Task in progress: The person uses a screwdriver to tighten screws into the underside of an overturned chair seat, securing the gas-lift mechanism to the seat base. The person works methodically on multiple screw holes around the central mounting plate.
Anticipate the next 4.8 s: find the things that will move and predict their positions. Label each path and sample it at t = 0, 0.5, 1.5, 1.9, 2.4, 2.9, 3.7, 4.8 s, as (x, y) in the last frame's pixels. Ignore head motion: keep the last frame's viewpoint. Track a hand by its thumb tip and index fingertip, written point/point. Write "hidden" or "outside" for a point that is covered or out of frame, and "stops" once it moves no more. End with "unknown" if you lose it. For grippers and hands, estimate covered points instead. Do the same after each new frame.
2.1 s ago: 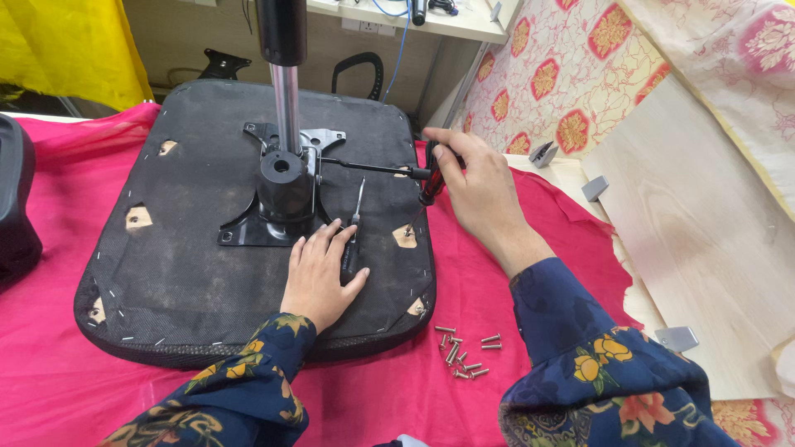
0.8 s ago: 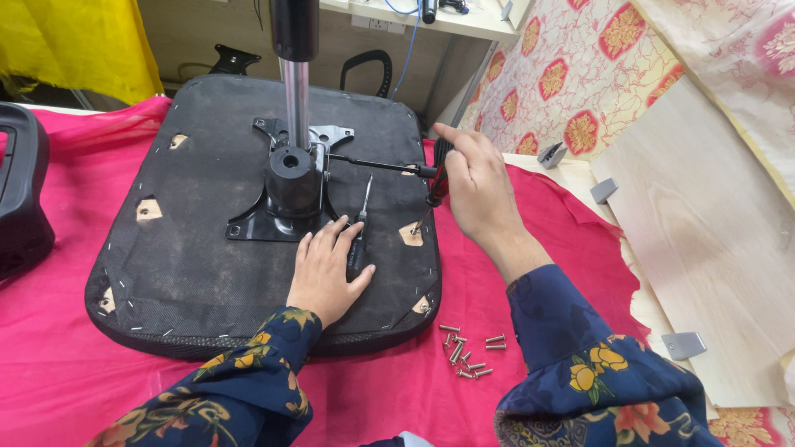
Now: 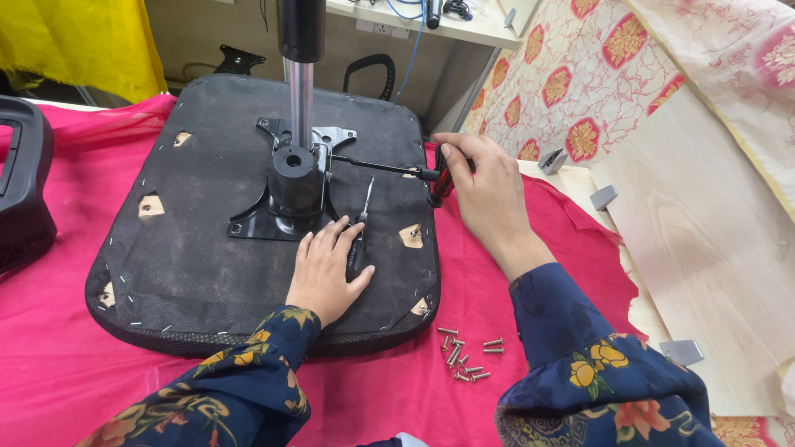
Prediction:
right hand: (452, 154)/(447, 144) (453, 157)/(447, 138) (456, 155)/(454, 140) (453, 158)/(447, 151) (456, 154)/(447, 148) (456, 160)/(451, 148) (464, 153)/(455, 125) (462, 158)/(459, 138)

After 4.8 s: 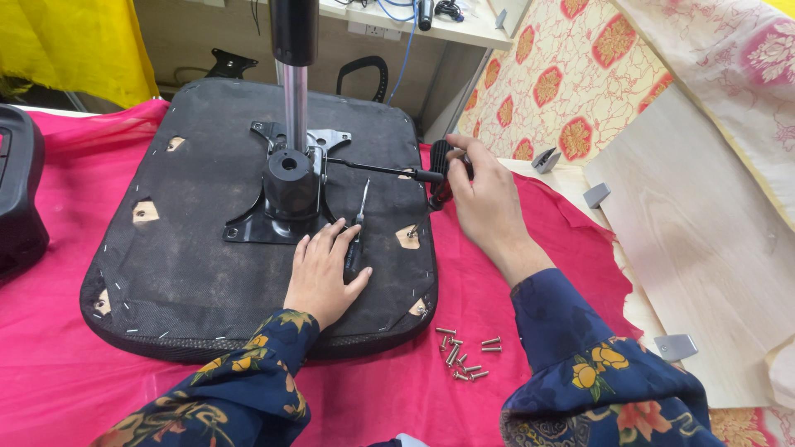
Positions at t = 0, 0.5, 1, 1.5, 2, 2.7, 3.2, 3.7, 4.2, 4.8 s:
right hand: (456, 159)/(452, 138) (452, 166)/(455, 139) (448, 162)/(445, 144) (442, 163)/(436, 148) (445, 163)/(441, 148) (441, 155)/(440, 157) (445, 164)/(442, 161) (441, 159)/(441, 157) (445, 158)/(441, 153) (448, 157)/(440, 150)

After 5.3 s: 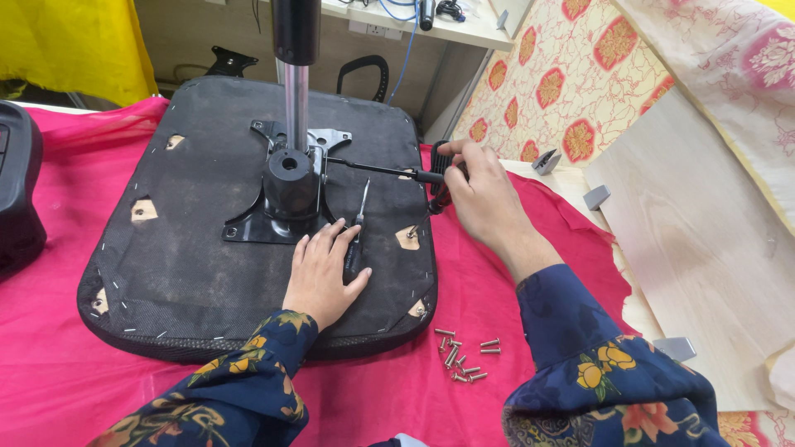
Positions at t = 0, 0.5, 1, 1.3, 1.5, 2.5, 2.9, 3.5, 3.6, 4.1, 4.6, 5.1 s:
red and black screwdriver: (441, 197) (444, 199) (445, 198) (439, 198) (440, 199) (444, 202) (445, 204) (446, 205) (446, 206) (464, 218) (497, 279) (495, 310)
left hand: (367, 272)/(355, 224) (367, 273)/(355, 225) (367, 273)/(355, 225) (368, 273)/(355, 225) (367, 273)/(355, 225) (368, 273)/(355, 225) (367, 273)/(354, 225) (367, 272)/(354, 224) (367, 273)/(355, 225) (373, 275)/(355, 224) (410, 244)/(401, 233) (407, 238)/(407, 236)
right hand: (454, 166)/(446, 148) (452, 167)/(456, 151) (454, 164)/(453, 161) (451, 173)/(445, 150) (446, 167)/(442, 164) (454, 172)/(447, 169) (453, 180)/(449, 154) (455, 186)/(454, 163) (458, 187)/(458, 165) (470, 203)/(486, 207) (509, 284)/(496, 283) (492, 318)/(487, 313)

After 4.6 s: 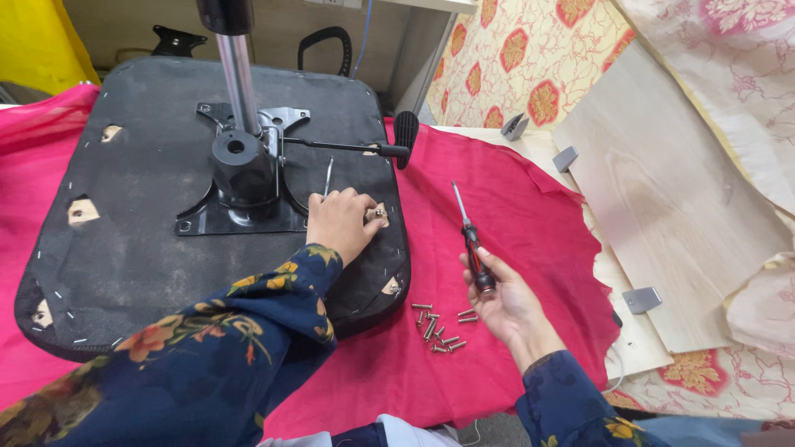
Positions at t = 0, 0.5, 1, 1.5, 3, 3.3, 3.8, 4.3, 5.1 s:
red and black screwdriver: (473, 248) (475, 279) (466, 280) stops
left hand: (383, 221)/(372, 210) (379, 215)/(380, 213) (378, 216)/(372, 214) (383, 213)/(368, 211) (381, 213)/(369, 212) (376, 205)/(379, 201) (380, 214)/(375, 210) stops
right hand: (485, 253)/(473, 253) (472, 288)/(467, 283) (467, 285)/(455, 286) stops

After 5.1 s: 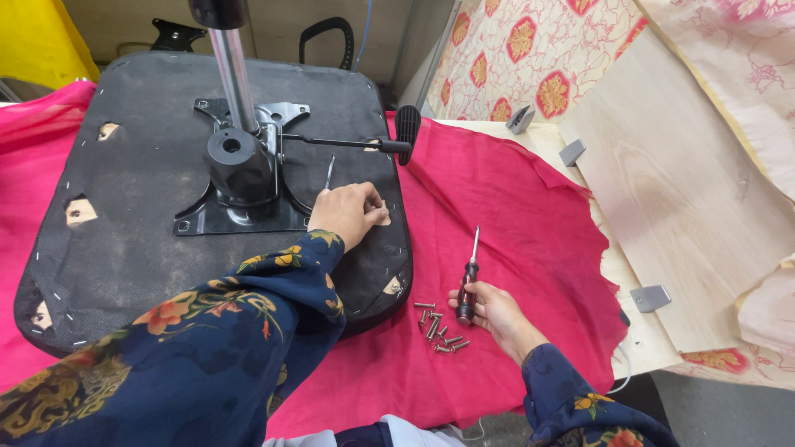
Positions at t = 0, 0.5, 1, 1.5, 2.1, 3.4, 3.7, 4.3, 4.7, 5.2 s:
red and black screwdriver: (470, 277) (470, 276) (478, 275) (519, 285) (514, 304) (420, 89) (401, 89) (411, 78) (410, 88) (406, 95)
silver screw: hidden hidden hidden (474, 321) (474, 321) (393, 118) (384, 114) (381, 119) hidden hidden
left hand: (388, 210)/(375, 208) (386, 216)/(374, 210) (380, 206)/(382, 206) (352, 240)/(344, 214) (342, 265)/(333, 236) (377, 135)/(377, 117) (388, 130)/(390, 121) (377, 131)/(382, 122) (374, 121)/(380, 118) (383, 119)/(379, 114)
right hand: (472, 285)/(458, 289) (473, 283)/(460, 287) (479, 281)/(464, 281) (494, 291)/(500, 290) (486, 314)/(494, 308) (400, 115)/(412, 111) (391, 122)/(404, 112) (393, 86)/(403, 95) (393, 97)/(402, 105) (391, 102)/(404, 112)

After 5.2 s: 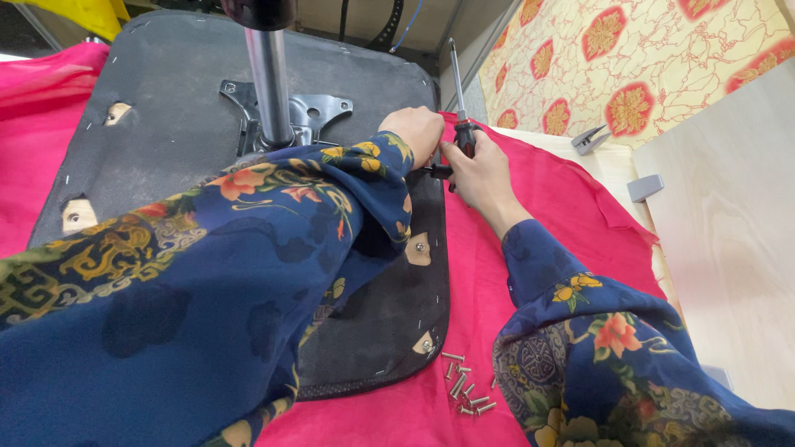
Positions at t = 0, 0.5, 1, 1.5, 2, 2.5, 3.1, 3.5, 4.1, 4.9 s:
red and black screwdriver: (465, 135) (458, 136) (476, 94) (467, 101) (463, 92) (460, 86) (450, 88) (454, 88) (459, 89) (463, 91)
right hand: (444, 142)/(458, 155) (444, 151)/(450, 150) (486, 82)/(506, 52) (473, 76)/(492, 51) (480, 43)/(482, 32) (487, 33)/(473, 7) (463, 38)/(453, 13) (478, 41)/(471, 1) (482, 47)/(476, 16) (483, 42)/(477, 10)

